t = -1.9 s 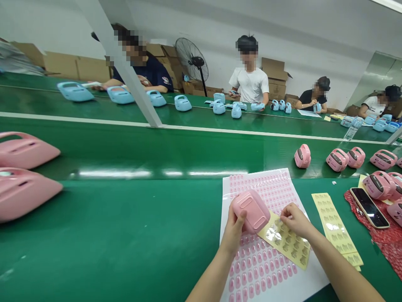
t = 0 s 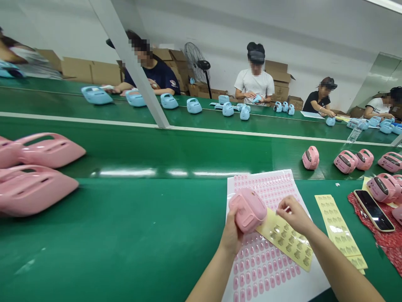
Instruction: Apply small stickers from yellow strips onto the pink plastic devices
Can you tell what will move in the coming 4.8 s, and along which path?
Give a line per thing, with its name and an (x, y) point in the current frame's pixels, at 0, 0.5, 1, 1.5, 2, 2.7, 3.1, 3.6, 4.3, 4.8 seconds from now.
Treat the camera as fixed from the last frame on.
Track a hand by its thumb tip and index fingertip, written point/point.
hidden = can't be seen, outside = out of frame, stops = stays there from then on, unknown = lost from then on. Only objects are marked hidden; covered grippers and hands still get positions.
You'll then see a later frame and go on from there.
pink plastic device with handle: (248, 210) (226, 209) (216, 206) (221, 209) (222, 209) (219, 207) (243, 208) (263, 216) stops
left hand: (240, 202)/(244, 194) (208, 208)/(229, 192) (198, 211)/(217, 193) (207, 212)/(225, 195) (206, 212)/(229, 196) (205, 214)/(219, 198) (247, 219)/(240, 194) (266, 232)/(257, 202) stops
right hand: (277, 211)/(277, 214) (265, 196)/(263, 190) (247, 177)/(244, 178) (232, 203)/(232, 206) (233, 203)/(233, 208) (246, 181)/(245, 177) (249, 173)/(248, 176) (262, 209)/(264, 209) (265, 215)/(260, 210) (264, 218)/(258, 208)

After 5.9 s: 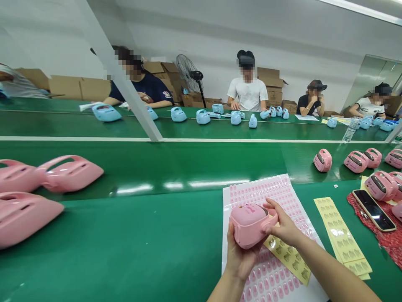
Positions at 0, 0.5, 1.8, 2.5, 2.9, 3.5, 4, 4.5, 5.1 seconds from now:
pink plastic device with handle: (251, 224) (259, 204) (300, 166) stops
yellow sticker strip: (284, 252) (284, 252) (272, 231) stops
left hand: (232, 221)/(248, 210) (244, 221)/(244, 208) (268, 238)/(264, 218) (270, 238)/(264, 219) (270, 238)/(264, 218) (270, 238)/(266, 218) (270, 239)/(266, 219) (270, 242)/(265, 220) (269, 244)/(267, 221)
right hand: (264, 232)/(265, 200) (270, 193)/(273, 197) (273, 224)/(270, 227) (273, 223)/(271, 224) (274, 219)/(273, 221) (274, 219)/(272, 221) (273, 221)/(271, 223) (275, 217)/(275, 220) (275, 217)/(275, 220)

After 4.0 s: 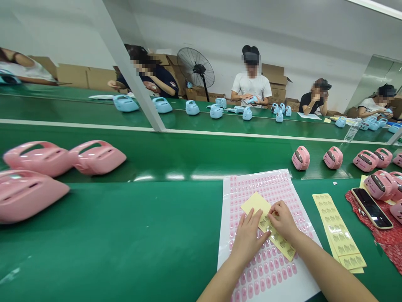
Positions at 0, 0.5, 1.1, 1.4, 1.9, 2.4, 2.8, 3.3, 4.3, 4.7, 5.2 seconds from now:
left hand: (267, 231)/(263, 212) (267, 234)/(262, 212) (265, 236)/(265, 214) (265, 233)/(264, 213) (263, 224)/(261, 212) (263, 223)/(263, 219) (262, 222)/(263, 220) (262, 221)/(263, 218) (262, 221)/(264, 221) (263, 222)/(264, 220) (262, 222)/(263, 217)

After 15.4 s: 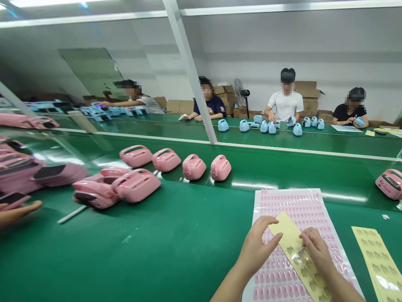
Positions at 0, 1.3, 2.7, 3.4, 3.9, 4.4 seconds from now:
pink plastic device with handle: (220, 168) (294, 211) (277, 246) (277, 246) (275, 246) (270, 238)
yellow sticker strip: (298, 253) (302, 265) stops
left hand: (278, 231)/(278, 221) (297, 239)/(304, 232) (270, 224)/(270, 209) (271, 225)/(268, 209) (271, 223)/(267, 209) (265, 220)/(266, 208)
right hand: (303, 234)/(304, 249) (306, 210)/(312, 194) (285, 226)/(288, 230) (287, 225)/(289, 230) (287, 225)/(289, 230) (296, 223)/(295, 225)

